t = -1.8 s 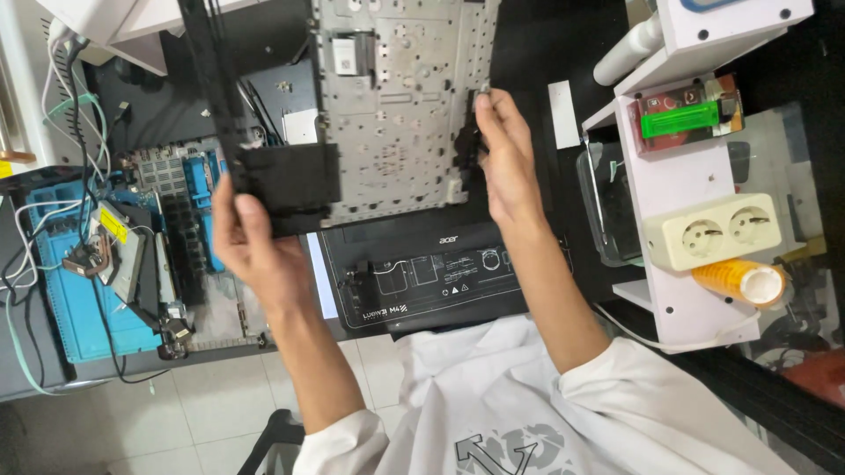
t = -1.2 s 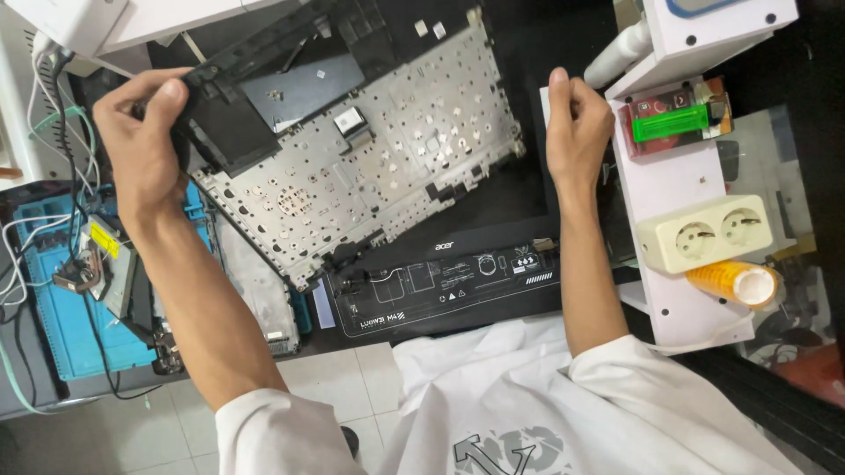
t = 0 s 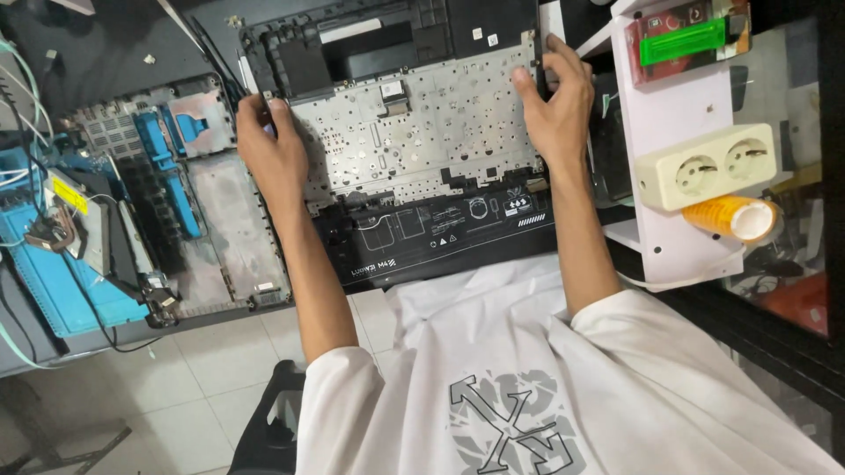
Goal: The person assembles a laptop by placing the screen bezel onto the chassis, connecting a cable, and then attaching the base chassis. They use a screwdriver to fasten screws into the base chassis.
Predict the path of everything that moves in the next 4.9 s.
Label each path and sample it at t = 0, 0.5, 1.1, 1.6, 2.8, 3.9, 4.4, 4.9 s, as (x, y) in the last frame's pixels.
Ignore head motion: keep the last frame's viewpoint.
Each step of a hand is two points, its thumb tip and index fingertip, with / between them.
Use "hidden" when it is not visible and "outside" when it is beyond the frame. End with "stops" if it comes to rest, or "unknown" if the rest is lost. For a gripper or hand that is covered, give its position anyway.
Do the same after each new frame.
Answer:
laptop keyboard chassis with silver backplate: (396, 108) (398, 108) (394, 92) (399, 97) (398, 101) (406, 99) (405, 100) (400, 84)
left hand: (273, 100)/(259, 97) (276, 101)/(264, 100) (269, 82)/(257, 82) (276, 83)/(264, 77) (263, 105)/(254, 98) (290, 124)/(284, 116) (291, 137)/(288, 132) (287, 124)/(284, 118)
right hand: (515, 70)/(528, 69) (519, 72)/(531, 67) (522, 47)/(532, 42) (523, 63)/(524, 58) (539, 68)/(543, 67) (522, 86)/(536, 55) (521, 80)/(533, 49) (523, 55)/(531, 26)

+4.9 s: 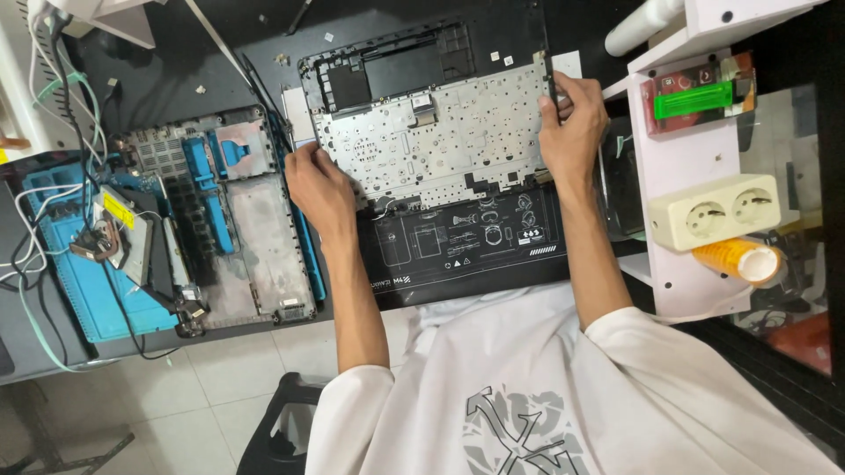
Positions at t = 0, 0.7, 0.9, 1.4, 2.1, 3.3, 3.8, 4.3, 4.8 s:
left hand: (318, 150)/(315, 144) (367, 230)/(356, 195) (365, 234)/(353, 197) (364, 228)/(357, 195) (358, 204)/(349, 195) (352, 204)/(334, 179) (421, 177)/(412, 152) (541, 194)/(525, 189) (536, 185)/(536, 171)
right hand: (544, 99)/(554, 74) (545, 176)/(550, 159) (544, 176)/(548, 160) (544, 176)/(546, 157) (541, 173)/(544, 156) (541, 182)/(549, 151) (547, 180)/(559, 145) (550, 181)/(553, 159) (550, 181)/(550, 156)

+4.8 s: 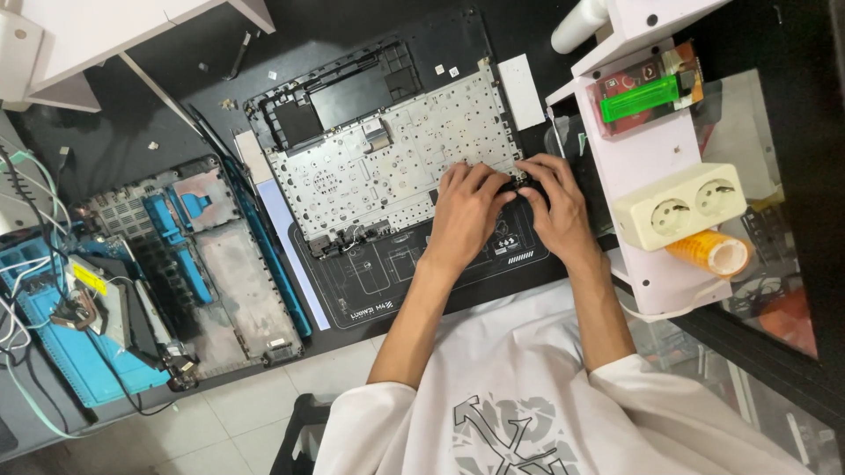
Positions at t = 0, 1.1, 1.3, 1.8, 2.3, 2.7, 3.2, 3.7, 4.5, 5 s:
left hand: (509, 195)/(507, 180) (503, 183)/(505, 184) (502, 181)/(504, 181) (503, 176)/(502, 161) (500, 172)/(510, 165) (500, 173)/(506, 144) (498, 174)/(506, 159) (493, 177)/(501, 155) (494, 171)/(498, 149) (314, 186)/(274, 175)
right hand: (525, 186)/(521, 162) (520, 185)/(524, 148) (520, 182)/(526, 146) (520, 175)/(528, 154) (516, 168)/(525, 151) (517, 168)/(526, 153) (515, 172)/(528, 156) (520, 166)/(525, 163) (517, 161)/(526, 161) (497, 130)/(530, 92)

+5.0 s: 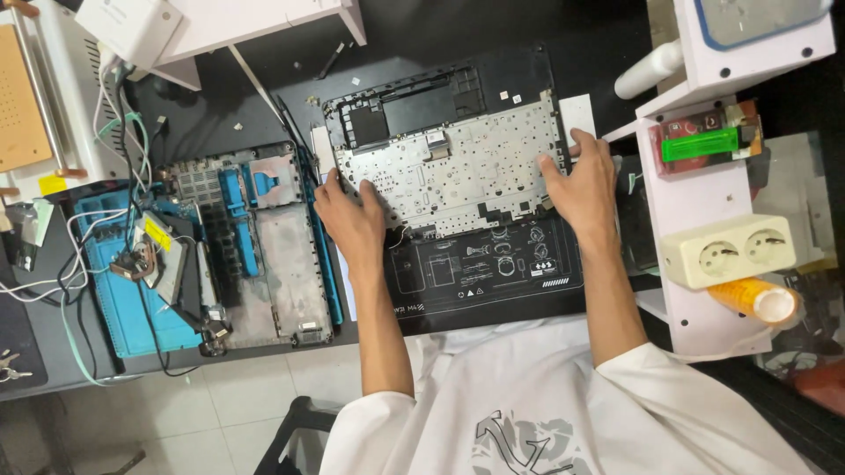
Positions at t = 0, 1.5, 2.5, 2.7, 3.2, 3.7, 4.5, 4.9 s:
laptop keyboard chassis with silver backplate: (442, 153) (443, 220) (441, 201) (444, 192) (444, 182) stops
left hand: (367, 184)/(333, 168) (286, 227)/(334, 206) (302, 235)/(319, 217) (342, 211)/(323, 200) (350, 201)/(325, 196) (374, 191)/(341, 176) (437, 191)/(446, 174) (435, 165)/(420, 129)
right hand: (542, 158)/(577, 129) (508, 172)/(493, 149) (527, 141)/(525, 112) (523, 138)/(536, 106) (521, 138)/(548, 101) (518, 145)/(550, 105) (461, 204)/(459, 183) (468, 172)/(470, 127)

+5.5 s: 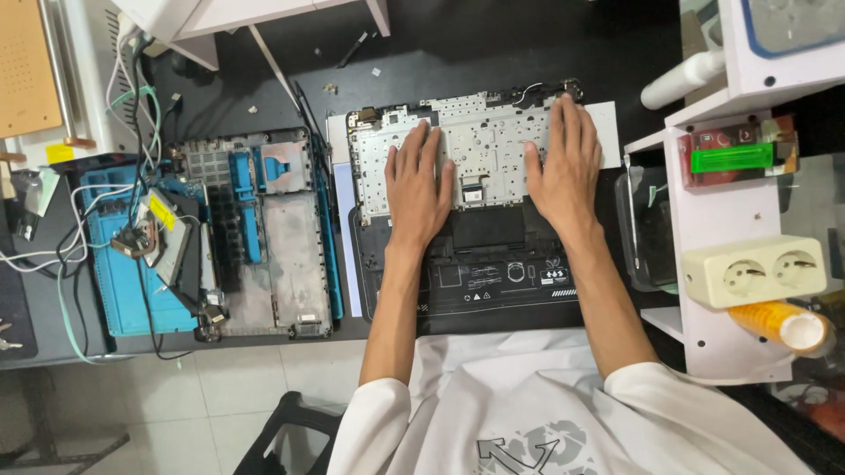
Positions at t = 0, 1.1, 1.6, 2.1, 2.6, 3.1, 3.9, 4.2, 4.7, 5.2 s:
small black-handled screwdriver: hidden hidden hidden hidden hidden hidden (331, 180) (319, 184) (384, 182) (452, 166)
left hand: (446, 163)/(432, 128) (405, 152)/(386, 122) (405, 148)/(387, 120) (408, 153)/(392, 122) (421, 142)/(411, 113) (405, 171)/(402, 168) (342, 197)/(332, 201) (326, 200)/(320, 203) (375, 202)/(372, 199) (434, 178)/(432, 172)
right hand: (530, 148)/(558, 104) (528, 146)/(525, 108) (527, 144)/(526, 107) (521, 147)/(524, 111) (514, 152)/(520, 115) (484, 173)/(488, 133) (486, 175)/(489, 138) (520, 167)/(508, 174) (535, 176)/(530, 192) (489, 171)/(492, 145)

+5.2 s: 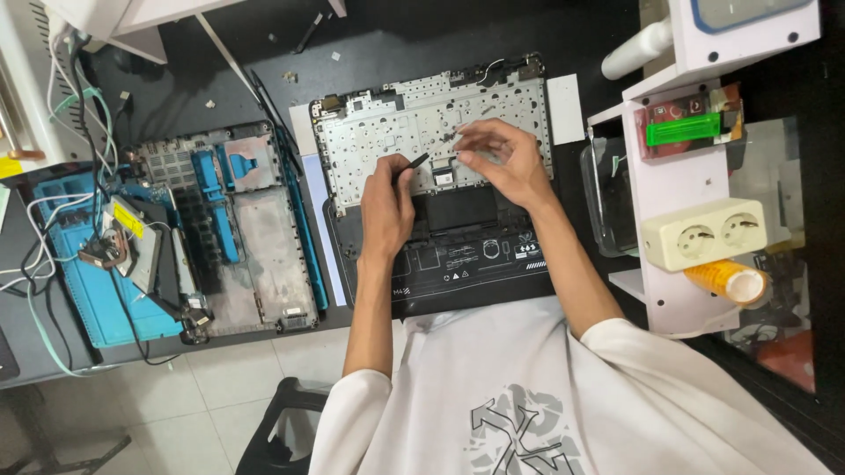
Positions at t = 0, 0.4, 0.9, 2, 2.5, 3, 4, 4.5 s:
small black-handled screwdriver: (424, 157) (429, 150) (412, 151) (403, 149) (410, 150) (413, 152) (417, 156) (402, 165)
left hand: (406, 171)/(404, 164) (405, 160)/(403, 153) (377, 155)/(371, 150) (370, 159)/(364, 152) (379, 158)/(370, 151) (384, 164)/(376, 151) (388, 173)/(384, 161) (367, 174)/(364, 169)
right hand: (461, 159)/(461, 132) (468, 149)/(470, 136) (474, 148)/(478, 130) (453, 144)/(456, 127) (449, 151)/(455, 130) (451, 152)/(454, 130) (461, 158)/(468, 144) (461, 164)/(464, 151)

